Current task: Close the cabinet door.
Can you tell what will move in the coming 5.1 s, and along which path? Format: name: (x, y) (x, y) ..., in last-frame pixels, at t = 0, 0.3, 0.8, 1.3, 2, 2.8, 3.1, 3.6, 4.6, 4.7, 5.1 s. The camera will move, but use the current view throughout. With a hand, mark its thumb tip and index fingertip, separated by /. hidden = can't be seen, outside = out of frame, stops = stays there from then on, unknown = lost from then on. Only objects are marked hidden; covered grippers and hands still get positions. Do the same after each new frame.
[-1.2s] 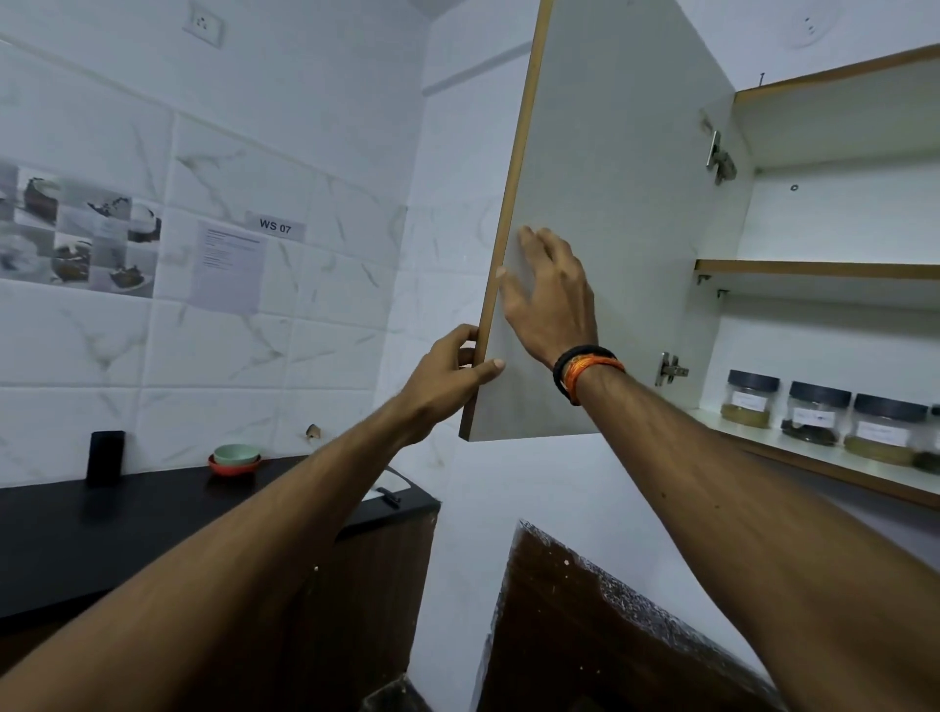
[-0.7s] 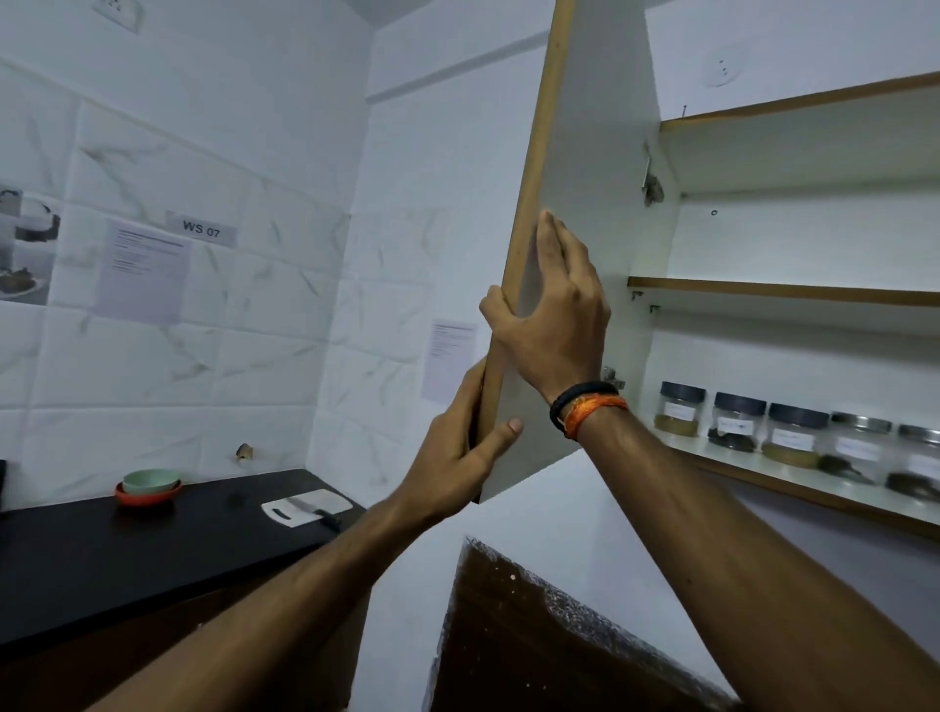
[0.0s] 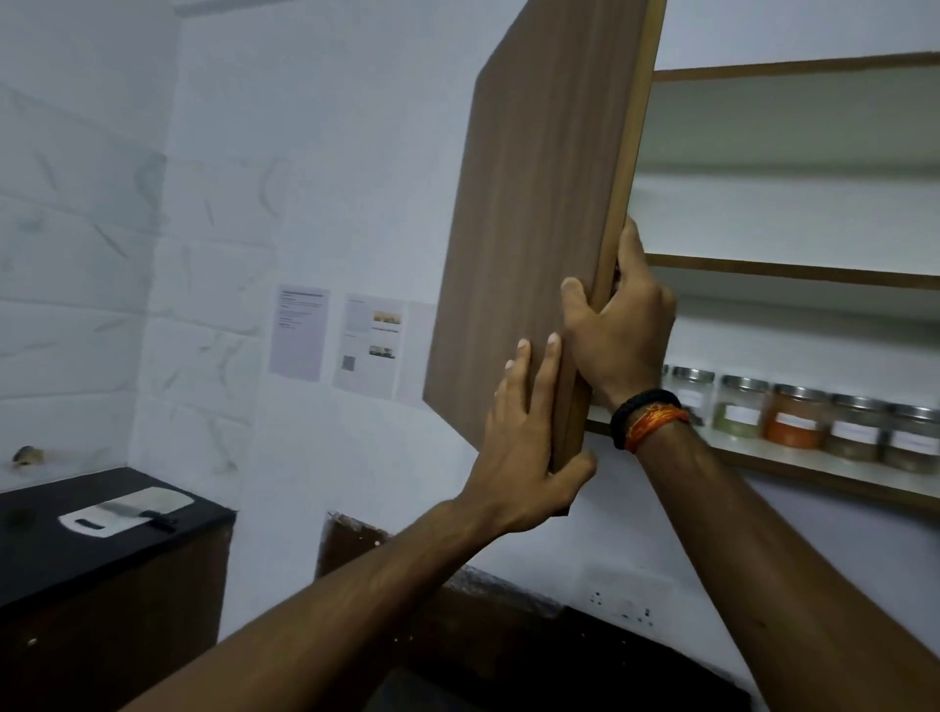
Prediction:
wooden cabinet door: (536, 220) (591, 230) (636, 258) (615, 265) (589, 274) (762, 363) stops
left hand: (594, 444)/(552, 335) (671, 460)/(628, 356) (697, 472)/(660, 372) (644, 459)/(653, 386) (637, 452)/(648, 389) (743, 481)/(764, 438) (892, 525)/(919, 479) outside unknown
right hand: (576, 268)/(633, 209) (653, 299)/(695, 253) (685, 329)/(701, 273) (672, 369)/(693, 307) (679, 376)/(683, 324) (805, 383)/(794, 377) outside outside outside outside outside

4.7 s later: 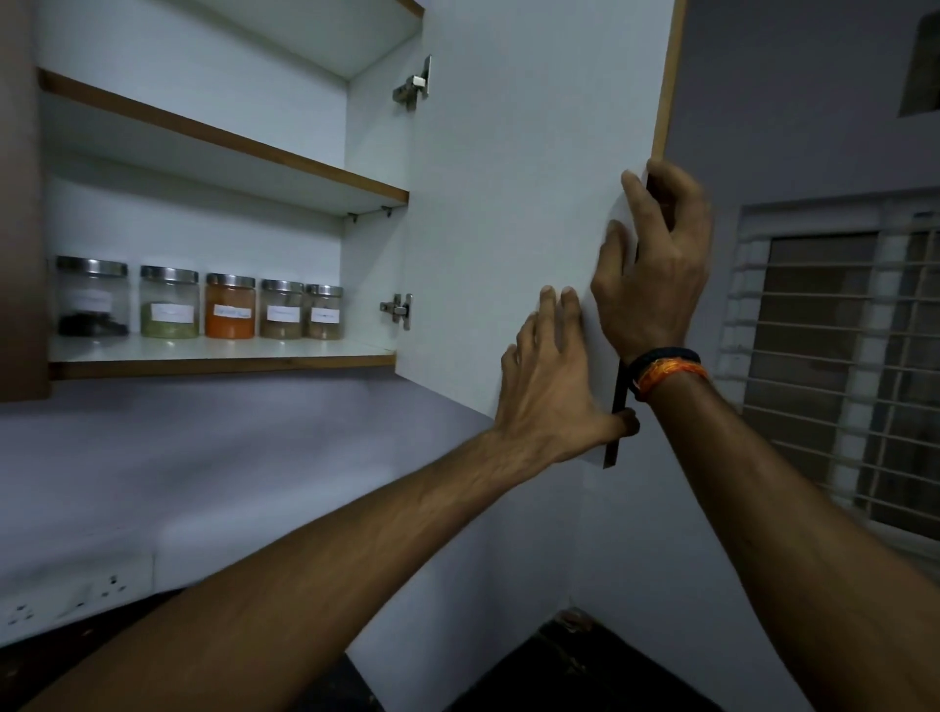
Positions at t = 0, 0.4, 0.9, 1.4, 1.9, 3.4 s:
wooden cabinet door: (529, 206) (476, 190) (340, 147) (290, 141) (288, 148) (274, 174)
left hand: (641, 421)/(563, 292) (538, 425)/(486, 289) (300, 398)/(287, 305) (147, 377)/(111, 259) (83, 382)/(64, 278) (71, 380)/(52, 277)
right hand: (623, 226)/(635, 177) (517, 190)/(570, 118) (254, 188)/(299, 89) (103, 227)/(143, 136) (60, 258)/(91, 182) (99, 294)/(113, 218)

